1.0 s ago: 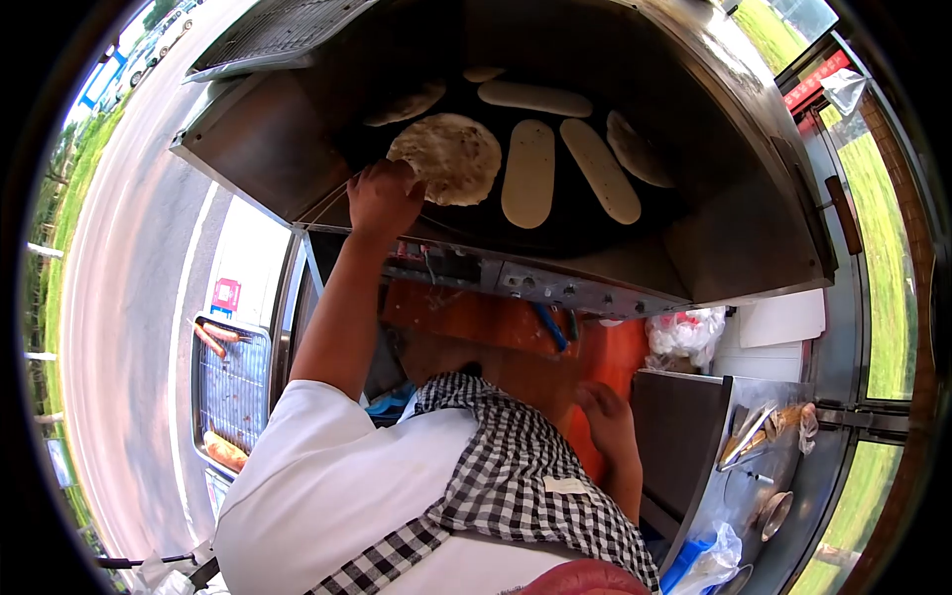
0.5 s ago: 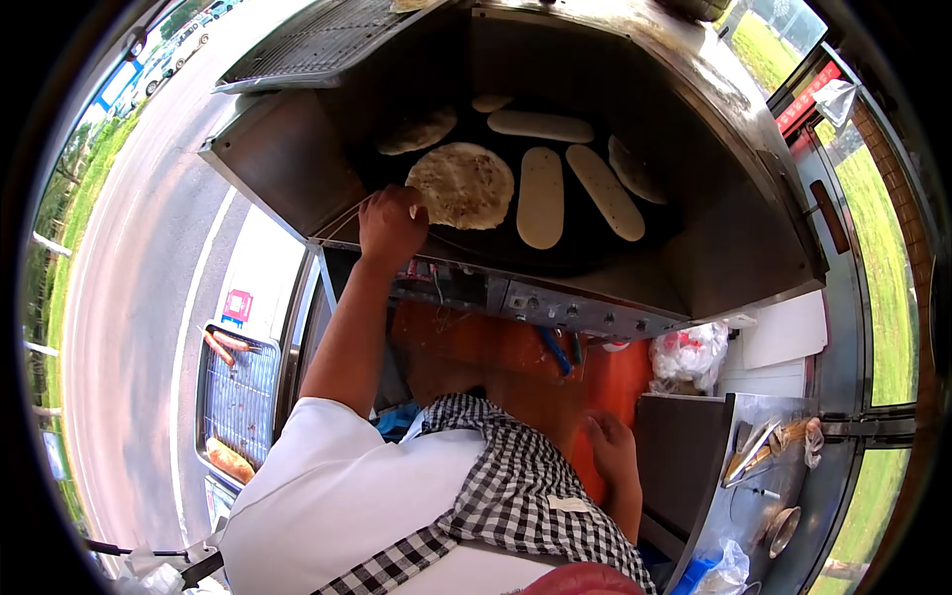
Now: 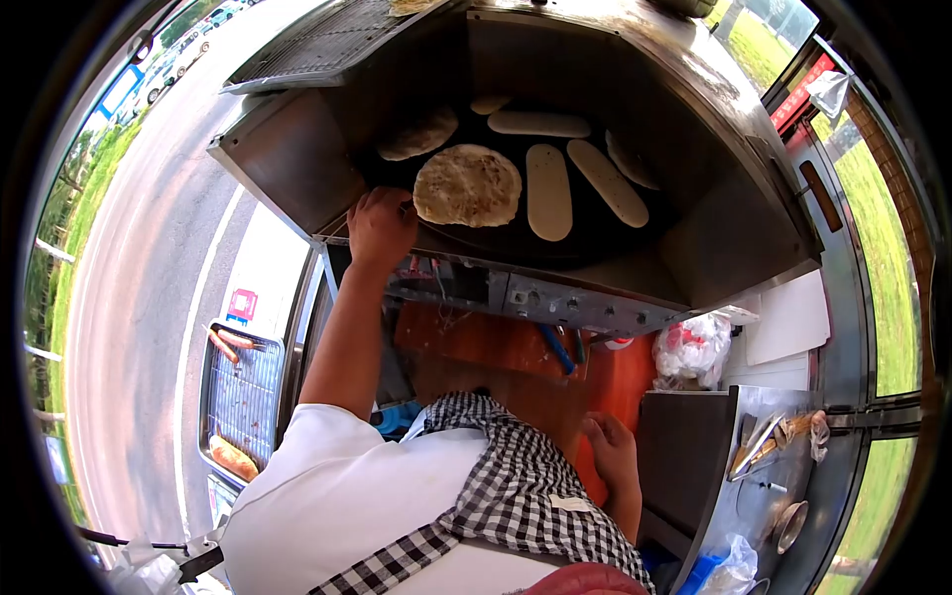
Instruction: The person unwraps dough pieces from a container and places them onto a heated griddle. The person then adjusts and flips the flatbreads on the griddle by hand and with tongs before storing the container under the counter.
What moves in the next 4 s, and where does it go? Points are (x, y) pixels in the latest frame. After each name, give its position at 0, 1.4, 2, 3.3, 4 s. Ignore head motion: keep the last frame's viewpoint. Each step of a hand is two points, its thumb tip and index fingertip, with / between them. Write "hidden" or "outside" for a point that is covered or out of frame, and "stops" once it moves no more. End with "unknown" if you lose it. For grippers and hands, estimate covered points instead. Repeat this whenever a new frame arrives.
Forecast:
large round browned flatbread: (467, 186) (467, 186) (467, 186) (516, 194) (546, 200)
round browned flatbread: (418, 134) (418, 134) (418, 134) (418, 134) (415, 172)
left hand: (409, 210)/(405, 195) (487, 458)/(485, 447) (476, 456)/(476, 443) (517, 224)/(512, 205) (436, 177)/(427, 163)
right hand: (588, 424)/(588, 418) (537, 454)/(537, 457) (523, 441)/(524, 444) (603, 486)/(603, 483) (582, 435)/(585, 433)

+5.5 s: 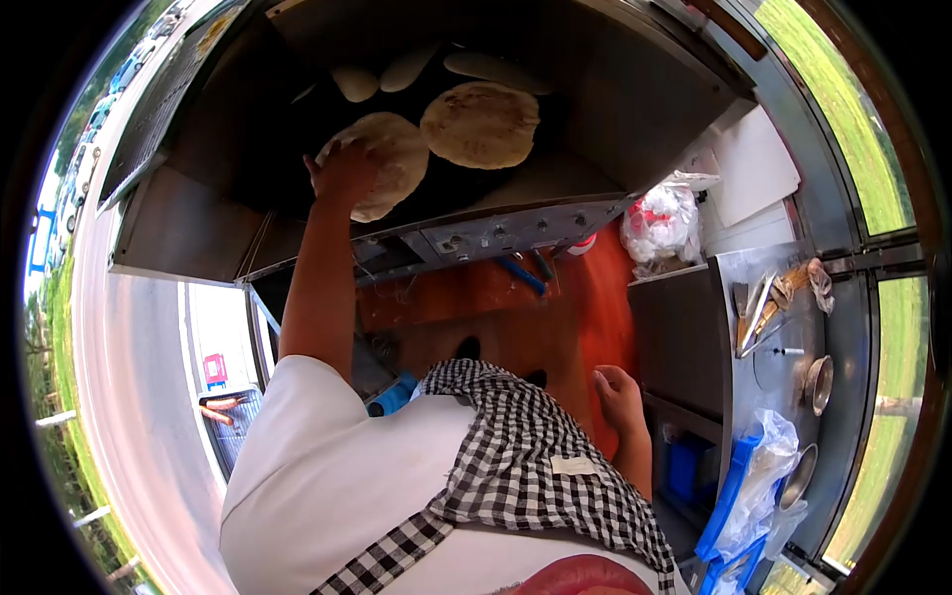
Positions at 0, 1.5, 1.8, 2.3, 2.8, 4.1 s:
round browned flatbread: (373, 164) (690, 353) (690, 353) hidden hidden hidden
large blue tray of plastic-covered dough: (750, 488) (750, 488) (750, 488) (747, 488) (691, 527) (682, 487)
left hand: (377, 164)/(365, 147) (778, 450)/(781, 441) (787, 449)/(787, 438) (776, 436)/(772, 434) (746, 481)/(745, 480) (715, 476)/(725, 470)
right hand: (594, 375)/(597, 371) (711, 566)/(706, 566) (719, 554)/(711, 551) (719, 543)/(717, 538) (638, 571)/(632, 566) (663, 488)/(661, 487)

